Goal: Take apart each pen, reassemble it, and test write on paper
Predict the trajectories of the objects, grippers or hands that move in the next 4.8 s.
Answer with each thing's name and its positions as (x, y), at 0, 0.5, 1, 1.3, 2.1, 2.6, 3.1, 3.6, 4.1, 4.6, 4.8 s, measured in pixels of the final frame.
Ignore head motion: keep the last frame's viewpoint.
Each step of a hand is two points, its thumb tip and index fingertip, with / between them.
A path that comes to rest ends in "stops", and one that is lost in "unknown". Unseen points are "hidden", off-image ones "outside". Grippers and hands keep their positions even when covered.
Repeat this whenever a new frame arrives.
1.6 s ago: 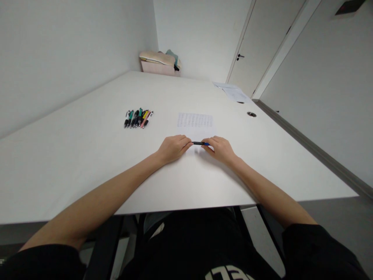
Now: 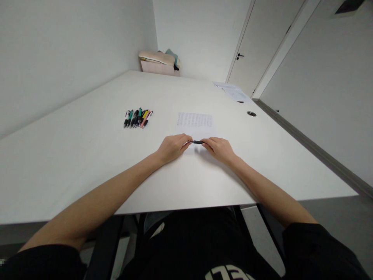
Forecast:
blue pen barrel with black grip: (202, 142) (204, 143) (205, 143) (206, 142) (210, 140) (216, 138) (224, 133) (218, 140) (214, 142) (207, 148) (207, 147)
thin ink refill: hidden hidden hidden (193, 141) (193, 137) (191, 134) (192, 134) (200, 138) (204, 140) (199, 141) (199, 141)
small pen tip cone: hidden hidden (191, 141) (190, 140) (184, 135) (180, 133) (180, 133) (188, 136) (193, 139) (195, 141) (195, 141)
left hand: (190, 143)/(191, 141) (191, 144)/(192, 142) (190, 143)/(192, 141) (190, 142)/(191, 140) (184, 137)/(183, 135) (180, 133)/(180, 133) (180, 133)/(180, 133) (189, 138)/(188, 136) (193, 141)/(193, 139) stops
right hand: (203, 145)/(201, 142) (203, 145)/(202, 142) (204, 145)/(203, 142) (205, 144)/(204, 141) (209, 142)/(207, 139) (215, 140)/(213, 136) (216, 136)/(217, 130) (206, 141)/(207, 137) (206, 142)/(208, 136) (203, 143)/(202, 142) (203, 143)/(202, 142)

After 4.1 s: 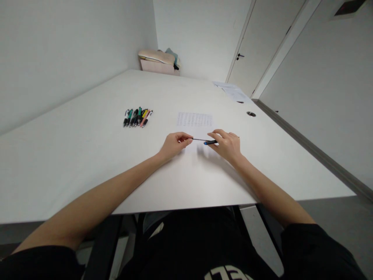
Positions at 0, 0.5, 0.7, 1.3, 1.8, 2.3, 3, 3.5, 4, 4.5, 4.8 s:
blue pen barrel with black grip: (213, 142) (207, 148) (207, 147) (210, 146) (211, 144) (211, 145) (208, 147) (202, 153) (224, 141) stops
thin ink refill: (203, 140) (199, 141) (199, 141) (202, 140) (203, 140) (203, 139) (201, 142) (195, 146) (198, 141) (199, 139) (200, 138)
small pen tip cone: (192, 138) (194, 141) (194, 141) (191, 139) (182, 143) (174, 151) hidden hidden hidden hidden hidden
left hand: (192, 141)/(192, 139) (195, 143)/(194, 141) (194, 143)/(195, 141) (192, 141)/(191, 139) (181, 143)/(182, 142) (171, 151)/(173, 152) (182, 144)/(184, 141) (191, 147)/(191, 147) (187, 142)/(186, 143) stops
right hand: (206, 142)/(207, 136) (202, 143)/(202, 142) (203, 143)/(202, 142) (205, 142)/(205, 141) (207, 142)/(206, 141) (207, 141)/(207, 141) (204, 143)/(204, 142) (198, 147)/(197, 146) (213, 137)/(210, 137) (211, 138)/(211, 140) (212, 138)/(212, 141)

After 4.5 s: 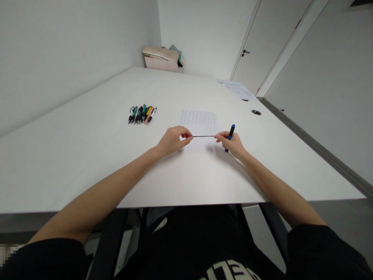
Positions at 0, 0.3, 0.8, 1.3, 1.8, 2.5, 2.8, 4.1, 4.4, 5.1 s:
thin ink refill: (204, 136) (204, 136) (206, 134) (210, 130) (211, 129) (211, 129) (208, 132) (201, 147) stops
small metal pen spring: hidden hidden (192, 134) (191, 143) (187, 149) (186, 149) (186, 149) hidden hidden hidden
left hand: (191, 138)/(191, 138) (191, 138)/(191, 138) (189, 136)/(188, 136) (187, 144)/(187, 143) (183, 149)/(183, 150) (186, 141)/(183, 142) (186, 132)/(184, 132) (193, 147)/(193, 148) stops
right hand: (216, 135)/(216, 138) (217, 135)/(216, 138) (220, 135)/(219, 136) (223, 132)/(223, 134) (223, 132)/(223, 133) (223, 132)/(224, 133) (221, 133)/(221, 134) (225, 130)/(225, 132) stops

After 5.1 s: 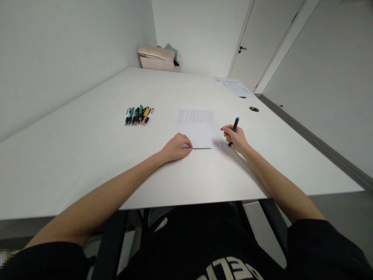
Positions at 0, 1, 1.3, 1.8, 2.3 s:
blue pen barrel with black grip: (234, 131) (208, 141) (205, 144) (205, 140) (205, 139)
left hand: (191, 148)/(191, 150) (199, 145)/(201, 138) (200, 146)/(201, 144) (196, 141)/(196, 139) (191, 140)/(193, 138)
right hand: (223, 128)/(223, 130) (208, 144)/(206, 143) (206, 147)/(202, 144) (211, 142)/(207, 139) (214, 141)/(210, 138)

